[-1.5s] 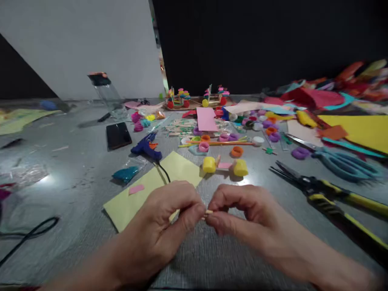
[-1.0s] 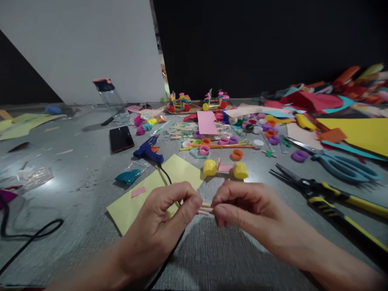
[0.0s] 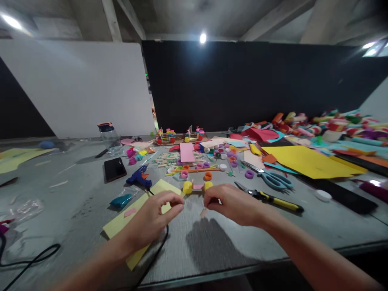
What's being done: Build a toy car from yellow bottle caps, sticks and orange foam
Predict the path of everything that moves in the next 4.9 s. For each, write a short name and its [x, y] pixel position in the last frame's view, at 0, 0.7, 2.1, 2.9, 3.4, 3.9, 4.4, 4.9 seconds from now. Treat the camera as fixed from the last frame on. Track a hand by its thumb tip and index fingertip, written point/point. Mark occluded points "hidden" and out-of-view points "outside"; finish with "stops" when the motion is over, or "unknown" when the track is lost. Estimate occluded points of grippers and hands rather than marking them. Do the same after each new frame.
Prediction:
bundle of short wooden sticks: [204, 213] [208, 213] [206, 219] [210, 206] stops
left hand: [184, 204]/[185, 209] [210, 213]/[205, 224] [209, 213]/[202, 219] [209, 202]/[205, 209] [207, 200]/[202, 209] stops
right hand: [210, 206]/[208, 212] [209, 207]/[211, 214] [207, 211]/[212, 219] [211, 208]/[213, 213] [210, 206]/[216, 215] stops

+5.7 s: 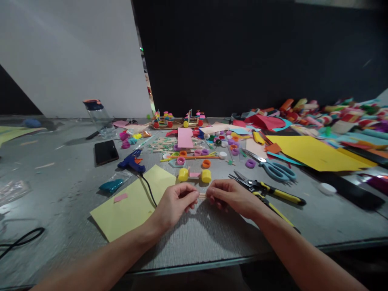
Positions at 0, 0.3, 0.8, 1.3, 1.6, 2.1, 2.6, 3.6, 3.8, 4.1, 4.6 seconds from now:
bundle of short wooden sticks: [202, 196] [202, 196] [202, 195] [201, 192] [202, 193] [199, 190] [191, 184] [184, 185] [176, 183] [148, 171] [113, 168]
left hand: [202, 192]/[198, 201] [201, 191]/[200, 196] [201, 192]/[200, 194] [201, 190]/[200, 194] [202, 191]/[200, 196] [203, 188]/[200, 191] [199, 186]/[197, 190] [189, 185]/[191, 189] [181, 184]/[184, 189] [151, 170]/[157, 173] [119, 168]/[121, 166]
right hand: [203, 191]/[209, 200] [202, 196]/[210, 205] [201, 193]/[207, 202] [202, 193]/[208, 201] [202, 194]/[207, 201] [198, 190]/[202, 202] [203, 192]/[204, 201] [191, 185]/[195, 194] [172, 171]/[182, 181] [121, 160]/[123, 160] unknown

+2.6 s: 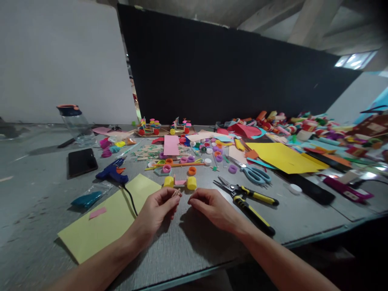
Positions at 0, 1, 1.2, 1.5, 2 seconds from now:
bundle of short wooden sticks: [177, 193] [169, 195] [160, 193] [130, 183] [91, 182]
left hand: [184, 195]/[182, 199] [173, 195]/[176, 199] [164, 195]/[168, 199] [133, 183]/[140, 185] [98, 182]/[101, 179]
right hand: [189, 201]/[190, 210] [176, 195]/[181, 203] [157, 182]/[167, 191] [102, 172]/[103, 171] unknown

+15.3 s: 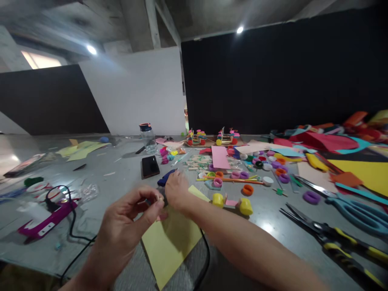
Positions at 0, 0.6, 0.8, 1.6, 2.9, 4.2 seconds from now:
bundle of short wooden sticks: [159, 199] [216, 194] [246, 196] [258, 199] [247, 199] [248, 197]
left hand: [162, 201]/[160, 204] [222, 193]/[220, 195] [246, 201]/[244, 194] [239, 205]/[246, 187] [245, 198]/[247, 198] [242, 198]/[246, 198]
right hand: [163, 186]/[166, 179] [219, 202]/[219, 206] [249, 196]/[250, 210] [261, 201]/[275, 215] [251, 199]/[256, 209] [256, 200]/[259, 203]

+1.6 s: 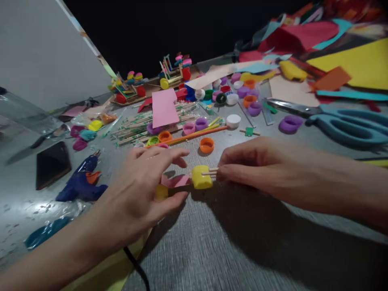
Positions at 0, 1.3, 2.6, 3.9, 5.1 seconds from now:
bundle of short wooden sticks: [212, 172] [199, 174] [199, 170] [197, 175] [196, 177]
left hand: [186, 190]/[192, 157] [192, 176]/[196, 175] [190, 177]/[194, 176] stops
right hand: [217, 174]/[240, 194] [205, 170]/[213, 187] [212, 171]/[216, 174] [203, 173]/[208, 177] [205, 171]/[210, 177]

